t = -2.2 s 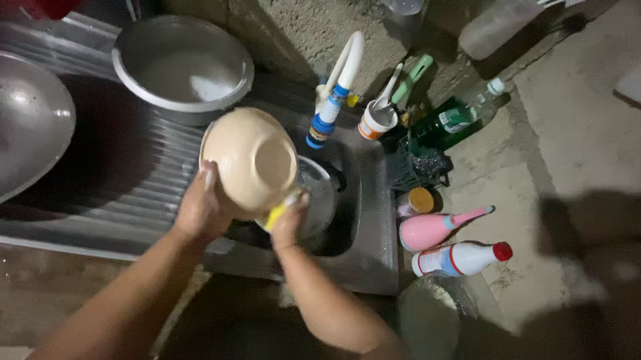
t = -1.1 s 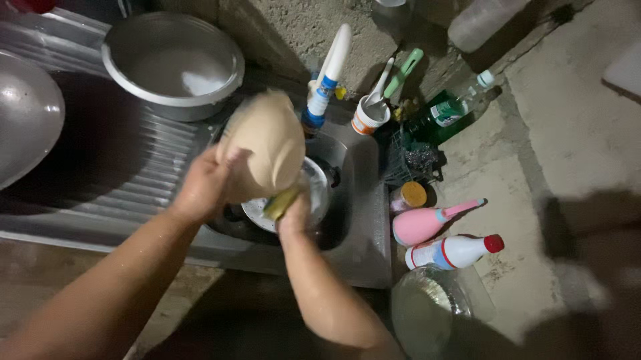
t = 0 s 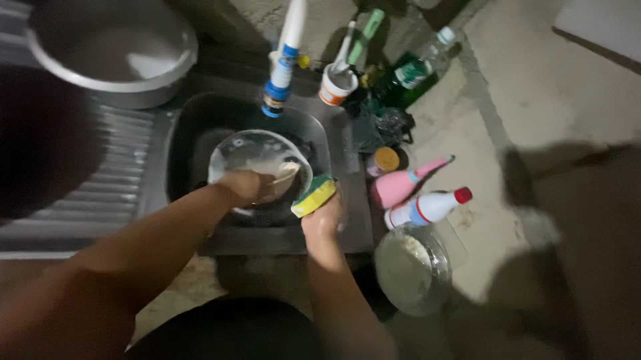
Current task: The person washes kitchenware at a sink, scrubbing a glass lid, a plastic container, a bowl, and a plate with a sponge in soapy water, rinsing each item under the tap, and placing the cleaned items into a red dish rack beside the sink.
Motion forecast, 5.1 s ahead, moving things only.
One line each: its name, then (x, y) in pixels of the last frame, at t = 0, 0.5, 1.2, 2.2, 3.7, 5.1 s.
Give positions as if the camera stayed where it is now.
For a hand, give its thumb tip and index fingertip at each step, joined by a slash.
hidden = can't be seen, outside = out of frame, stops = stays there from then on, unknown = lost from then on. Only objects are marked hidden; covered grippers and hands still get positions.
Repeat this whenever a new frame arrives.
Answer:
yellow and green sponge: (314, 197) (358, 206) (411, 201) (246, 189) (253, 164) (241, 161)
clear glass bowl: (413, 269) (413, 269) (427, 271) (251, 171) (252, 185) (242, 173)
left hand: (271, 190)/(273, 182) (321, 211)/(326, 207) (416, 237)/(423, 222) (216, 158)/(223, 142) (218, 176)/(227, 153) (201, 143)/(233, 158)
right hand: (336, 185)/(326, 178) (385, 202)/(375, 194) (448, 205)/(437, 185) (250, 209)/(240, 197) (253, 183)/(242, 171) (232, 176)/(238, 153)

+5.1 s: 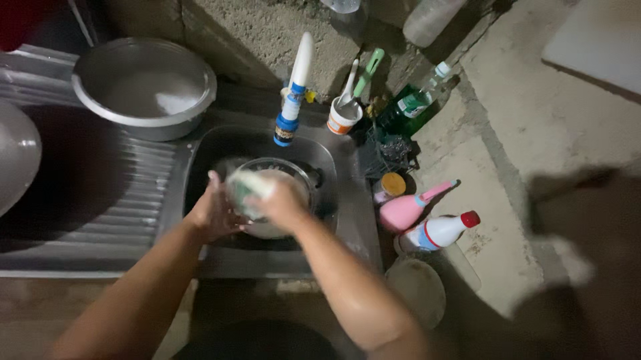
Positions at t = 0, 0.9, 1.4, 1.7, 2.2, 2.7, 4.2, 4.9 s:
yellow and green sponge: (250, 189) (273, 159) (277, 199) (315, 204) (363, 204) (397, 228) (184, 105) (231, 170)
clear glass bowl: (250, 200) (259, 198) (268, 194) (281, 204) (266, 201) (266, 201) hidden hidden
clear glass bowl: (415, 291) (415, 291) (415, 291) (415, 291) (415, 291) (415, 291) (211, 194) (230, 181)
round metal basin: (144, 87) (144, 87) (144, 87) (144, 87) (144, 87) (144, 87) (170, 97) (162, 105)
left hand: (212, 172)/(241, 186) (248, 179)/(266, 184) (245, 181)/(261, 179) (284, 220)/(289, 213) (320, 244)/(325, 226) (383, 272)/(386, 265) (228, 200)/(242, 196) (207, 185)/(226, 181)
right hand: (242, 203)/(247, 181) (276, 164)/(281, 159) (277, 200)/(295, 189) (326, 181)/(305, 178) (380, 197)/(376, 189) (423, 228)/(408, 212) (175, 119)/(188, 109) (232, 176)/(241, 165)

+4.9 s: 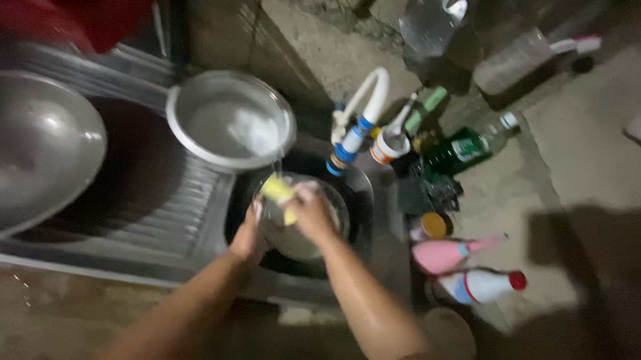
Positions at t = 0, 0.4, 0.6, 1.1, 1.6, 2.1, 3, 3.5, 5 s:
yellow and green sponge: (280, 194) (300, 241) (298, 253) (293, 228) (305, 247) (328, 212) (355, 228) (354, 237) (380, 231)
clear glass bowl: (285, 212) (300, 212) (303, 224) (308, 215) (305, 227) (311, 227) (319, 230) (315, 229) (290, 208)
round cream bowl with flower pattern: (447, 335) (447, 335) (447, 335) (447, 335) (447, 335) (447, 335) (447, 335) (447, 335) (380, 261)
left hand: (254, 205)/(269, 201) (281, 213)/(267, 187) (281, 217)/(276, 199) (290, 223)/(271, 189) (283, 210)/(295, 201) (283, 206)/(300, 221) (308, 215)/(321, 208) (324, 254)/(326, 241) (350, 238)/(349, 233)
right hand: (282, 202)/(289, 190) (298, 245)/(299, 235) (302, 264)/(293, 245) (296, 258)/(299, 241) (303, 258)/(298, 252) (327, 227)/(332, 216) (361, 232)/(340, 220) (355, 224)/(354, 223) (383, 238)/(388, 232)

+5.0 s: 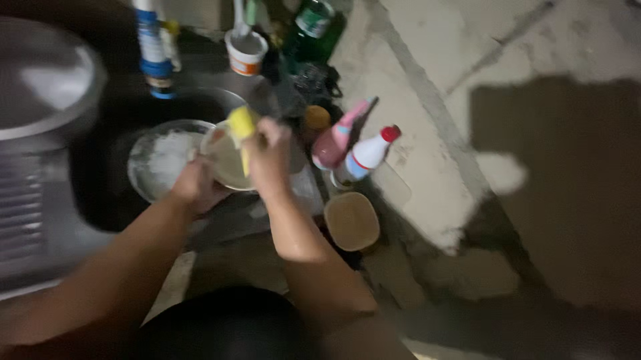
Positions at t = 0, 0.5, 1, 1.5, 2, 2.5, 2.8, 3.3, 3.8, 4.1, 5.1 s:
yellow and green sponge: (241, 130) (169, 154) (201, 174) (237, 131) (208, 139) (234, 133) (191, 142) (235, 153) (257, 110) (273, 113) (189, 180)
round cream bowl with flower pattern: (230, 156) (170, 150) (167, 167) (176, 148) (187, 166) (193, 150) (196, 165) (204, 165) (180, 167) stops
small squarish bowl: (352, 221) (352, 221) (352, 221) (352, 221) (352, 221) (352, 221) (352, 221) (352, 221) (352, 221) (349, 206) (157, 166)
left hand: (225, 153)/(231, 150) (163, 155)/(153, 140) (148, 160)/(155, 155) (151, 153)/(178, 155) (201, 169)/(212, 171) (197, 170)/(203, 153) (211, 175)/(217, 179) (190, 175)/(199, 155) (302, 199)/(311, 179) (311, 193)/(314, 179) (151, 168)/(157, 160)
right hand: (245, 135)/(254, 128) (194, 185)/(196, 172) (194, 204)/(190, 177) (215, 123)/(218, 123) (204, 119)/(197, 129) (231, 115)/(216, 120) (184, 146)/(196, 138) (226, 142)/(234, 146) (259, 105)/(264, 96) (293, 102)/(284, 91) (186, 188)/(169, 178)

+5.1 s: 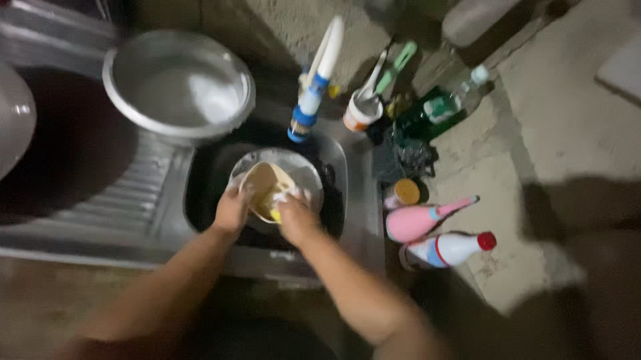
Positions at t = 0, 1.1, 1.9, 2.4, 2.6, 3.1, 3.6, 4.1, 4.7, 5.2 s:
yellow and green sponge: (277, 207) (275, 199) (254, 199) (283, 176) (274, 174) (284, 221) (302, 196) (203, 69) (179, 95) (179, 95)
small squarish bowl: (267, 191) (264, 186) (283, 188) (284, 198) (282, 200) (301, 184) (290, 180) (246, 177) (263, 156) (263, 156)
left hand: (250, 182)/(254, 175) (246, 183)/(248, 167) (252, 166)/(274, 164) (283, 199)/(288, 182) (285, 213)/(296, 205) (282, 180)/(282, 158) (287, 205)/(292, 189) (265, 193)/(267, 185) (239, 178)/(243, 166) (244, 173)/(244, 170)
right hand: (273, 213)/(262, 198) (267, 223)/(272, 194) (314, 181)/(301, 174) (290, 176)/(293, 177) (281, 173)/(284, 166) (310, 194)/(300, 182) (312, 170)/(313, 174) (217, 43)/(212, 44) (286, 113)/(284, 116) (308, 62)/(320, 77)

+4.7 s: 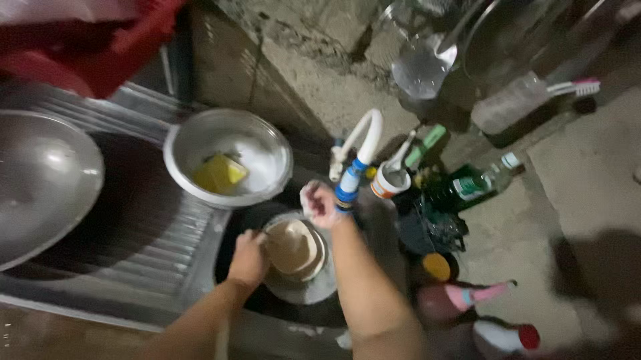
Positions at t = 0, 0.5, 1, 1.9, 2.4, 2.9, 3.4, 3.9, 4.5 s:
small squarish bowl: (290, 246) (290, 246) (290, 246) (290, 246) (333, 267) (319, 236) (327, 235) (323, 242) (316, 224)
left hand: (264, 251)/(269, 238) (270, 247)/(270, 243) (271, 248)/(271, 245) (294, 253)/(296, 246) (330, 237)/(330, 231) (273, 223)/(271, 221) (297, 230)/(297, 218) (292, 246)/(296, 243) (297, 231)/(305, 228)
right hand: (314, 190)/(312, 192) (341, 150)/(351, 164) (301, 170)/(303, 175) (312, 216)/(307, 218) (296, 291)/(302, 278) (301, 241)/(302, 236) (335, 251)/(331, 241) (332, 244)/(331, 233) (311, 252)/(307, 247)

